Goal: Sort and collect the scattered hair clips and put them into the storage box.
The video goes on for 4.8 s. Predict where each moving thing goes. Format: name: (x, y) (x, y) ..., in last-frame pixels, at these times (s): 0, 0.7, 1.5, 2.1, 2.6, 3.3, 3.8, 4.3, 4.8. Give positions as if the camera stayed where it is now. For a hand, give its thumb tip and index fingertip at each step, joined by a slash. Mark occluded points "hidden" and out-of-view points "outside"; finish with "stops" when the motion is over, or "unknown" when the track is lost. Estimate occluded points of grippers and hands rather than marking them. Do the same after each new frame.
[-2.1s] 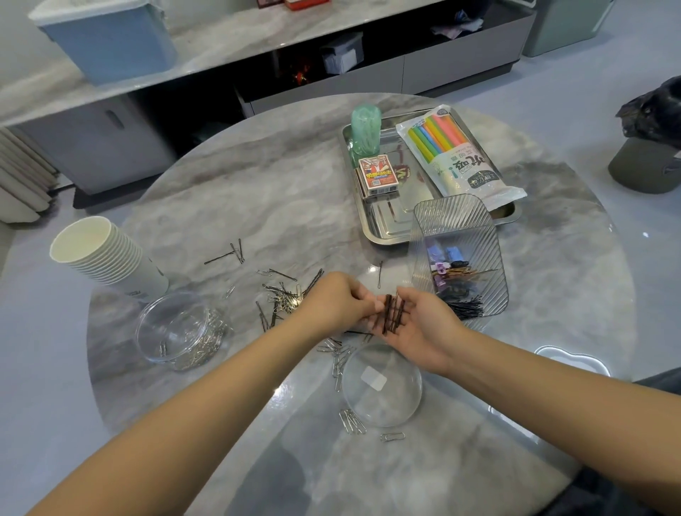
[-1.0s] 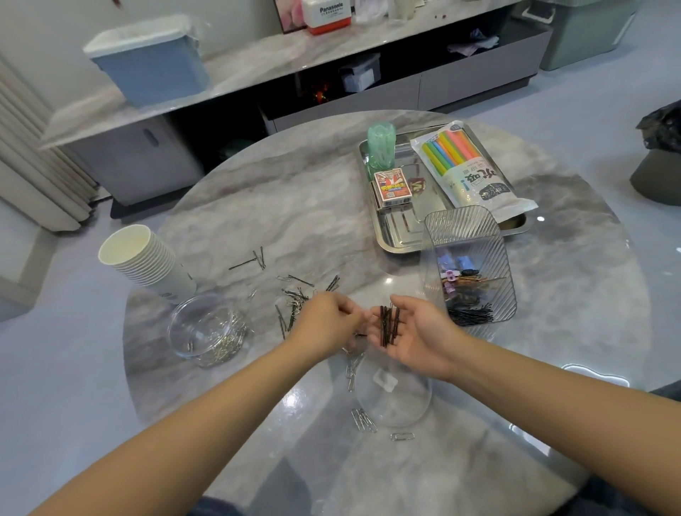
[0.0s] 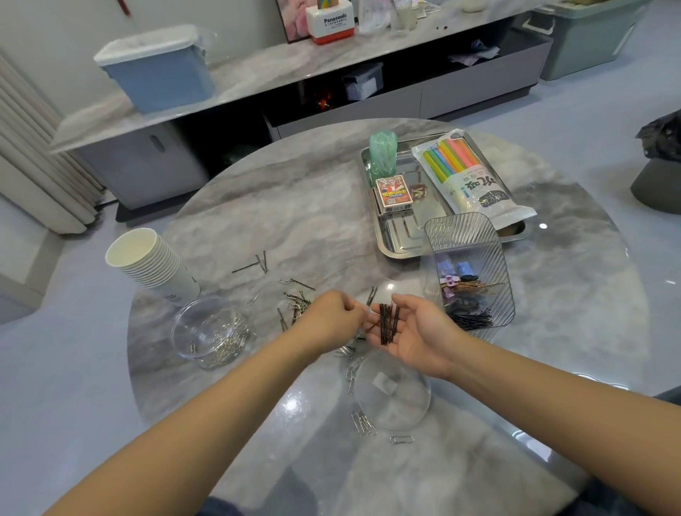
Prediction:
bunch of black bobby pins: (388, 323) (411, 342) (401, 334) (408, 339) (419, 340) (413, 352) (423, 318) (460, 315) (463, 318)
left hand: (367, 305)/(369, 323) (367, 337)/(366, 330) (376, 337)/(377, 337) (376, 346)/(370, 349) (390, 376)/(385, 375) (397, 347)/(395, 349) (407, 324)/(402, 331) (390, 330)/(400, 330) (376, 327)/(386, 326)
right hand: (387, 296)/(367, 306) (402, 325)/(396, 325) (380, 318)/(375, 318) (402, 312)/(395, 318) (406, 326)/(398, 335) (408, 326)/(377, 339) (408, 331)/(397, 330) (469, 309)/(462, 308) (424, 298)/(412, 296)

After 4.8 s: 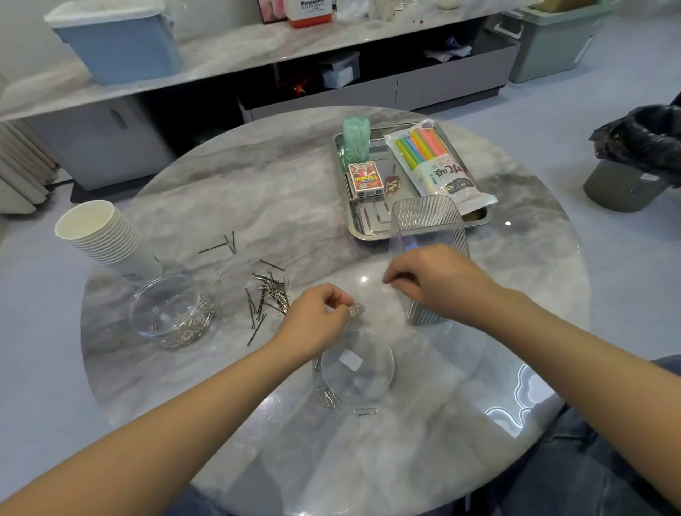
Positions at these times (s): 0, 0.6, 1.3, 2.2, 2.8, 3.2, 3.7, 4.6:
bunch of black bobby pins: hidden hidden hidden (333, 323) (334, 333) (336, 327) (346, 325) (353, 342)
left hand: (344, 303)/(354, 302) (268, 320)/(264, 317) (273, 322)/(270, 336) (261, 326)/(276, 319) (265, 328)/(272, 316) (292, 314)/(294, 326) (333, 334)/(333, 331) (291, 304)/(298, 305)
right hand: (391, 274)/(380, 273) (329, 326)/(318, 312) (326, 325)/(319, 314) (327, 306)/(322, 320) (326, 314)/(321, 328) (333, 305)/(325, 315) (342, 312)/(324, 313) (339, 317)/(328, 323)

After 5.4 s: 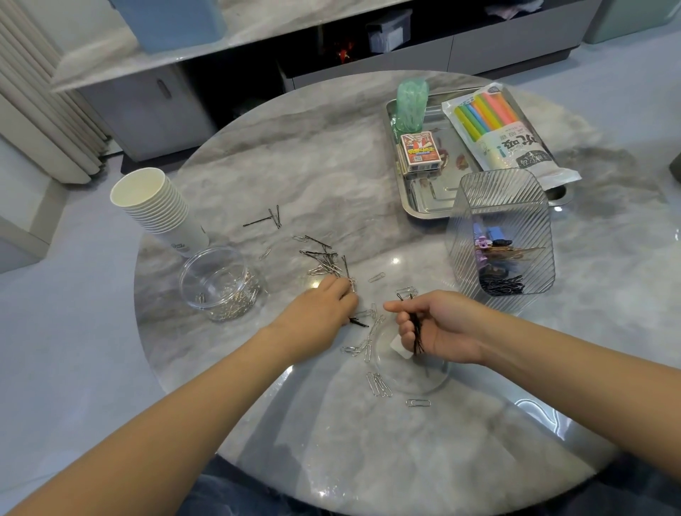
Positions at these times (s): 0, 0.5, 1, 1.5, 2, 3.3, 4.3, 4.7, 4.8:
bunch of black bobby pins: (415, 333) (414, 316) (410, 308) (418, 310) (435, 297) hidden hidden hidden hidden
left hand: (334, 320)/(342, 314) (378, 287)/(377, 288) (399, 295)/(407, 289) (413, 340)/(414, 311) (433, 330)/(413, 295) (361, 275)/(362, 280) (321, 300)/(329, 297) (331, 299)/(332, 274) (335, 298)/(341, 274)
right hand: (393, 312)/(380, 309) (398, 291)/(388, 290) (400, 282)/(369, 288) (408, 286)/(387, 284) (420, 283)/(404, 281) (399, 289)/(392, 281) (384, 299)/(379, 297) stops

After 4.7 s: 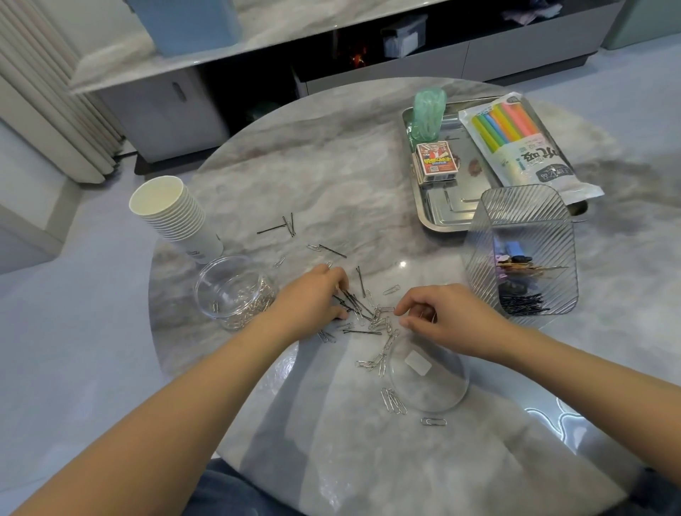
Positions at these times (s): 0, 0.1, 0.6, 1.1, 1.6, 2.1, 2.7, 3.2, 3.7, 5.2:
bunch of black bobby pins: hidden hidden hidden hidden hidden (405, 291) (401, 300) (419, 316) (419, 317) (417, 327)
left hand: (345, 311)/(346, 286) (349, 310)/(356, 285) (354, 297)/(358, 292) (347, 296)/(359, 285) (341, 291)/(362, 288) (398, 296)/(399, 297) (387, 293)/(382, 283) (337, 313)/(336, 311) (322, 309)/(338, 310) (384, 300)/(385, 299)
right hand: (400, 318)/(394, 315) (399, 318)/(393, 314) (403, 321)/(395, 316) (403, 322)/(392, 320) (403, 315)/(395, 312) (414, 277)/(403, 275) (416, 280)/(405, 286) (412, 296)/(404, 301) (413, 295)/(403, 301) (412, 311)/(399, 310)

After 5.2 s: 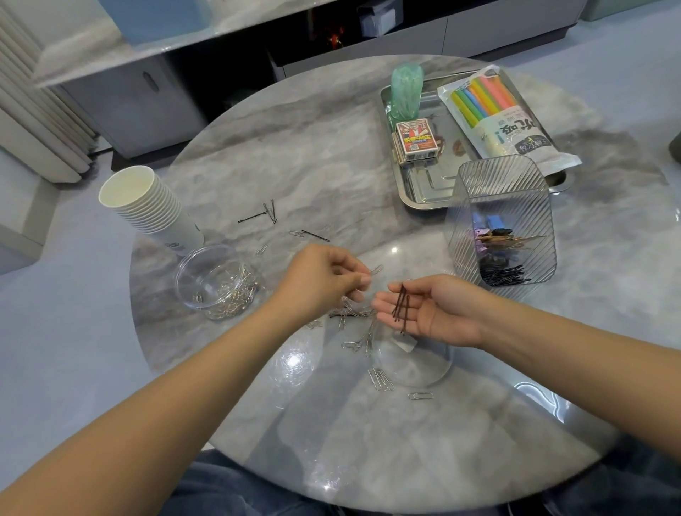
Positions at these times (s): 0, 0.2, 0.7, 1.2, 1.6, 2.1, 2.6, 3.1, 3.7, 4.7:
bunch of black bobby pins: (401, 304) (401, 309) (396, 306) (398, 313) (399, 312) (405, 302) (406, 297) (414, 297) (402, 301) (409, 309)
left hand: (367, 279)/(367, 279) (317, 301)/(325, 297) (356, 296)/(355, 295) (323, 288)/(328, 283) (308, 292)/(318, 281) (337, 275)/(350, 280) (387, 292)/(389, 289) (387, 286)/(387, 277) (391, 278)/(381, 267) (341, 304)/(347, 301)
right hand: (396, 289)/(382, 289) (393, 289)/(384, 295) (391, 282)/(376, 289) (386, 296)/(376, 294) (385, 295)/(375, 293) (390, 286)/(380, 284) (394, 285)/(387, 274) (404, 280)/(397, 275) (389, 276)/(363, 278) (392, 284)/(390, 289)

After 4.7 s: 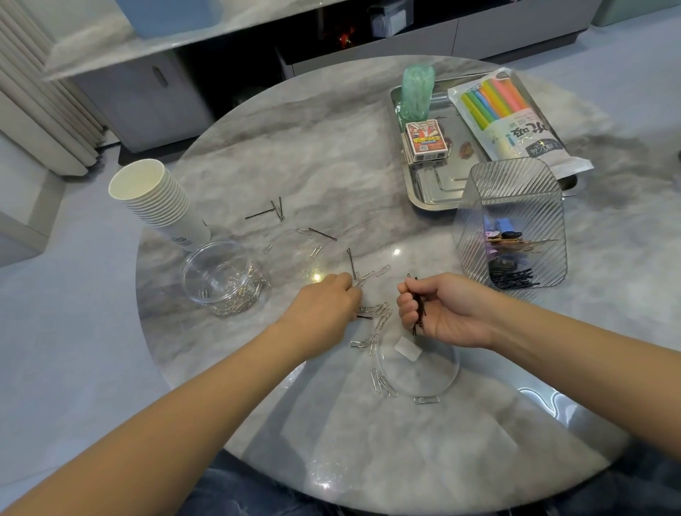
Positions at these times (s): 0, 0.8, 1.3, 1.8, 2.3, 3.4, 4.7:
bunch of black bobby pins: (417, 310) (419, 296) (418, 288) (415, 280) (416, 275) (350, 244) (440, 267)
a few black bobby pins: (271, 210) (271, 210) (271, 210) (271, 210) (271, 210) (287, 207) (410, 273)
left hand: (348, 303)/(353, 300) (370, 250)/(368, 266) (344, 261)/(341, 269) (348, 237)/(354, 232) (358, 227)/(367, 230) (274, 218)/(265, 218) (400, 287)/(406, 290)
right hand: (400, 285)/(398, 289) (408, 278)/(393, 276) (407, 272)/(394, 269) (409, 261)/(393, 264) (408, 257)/(393, 256) (344, 227)/(329, 228) (408, 248)/(401, 255)

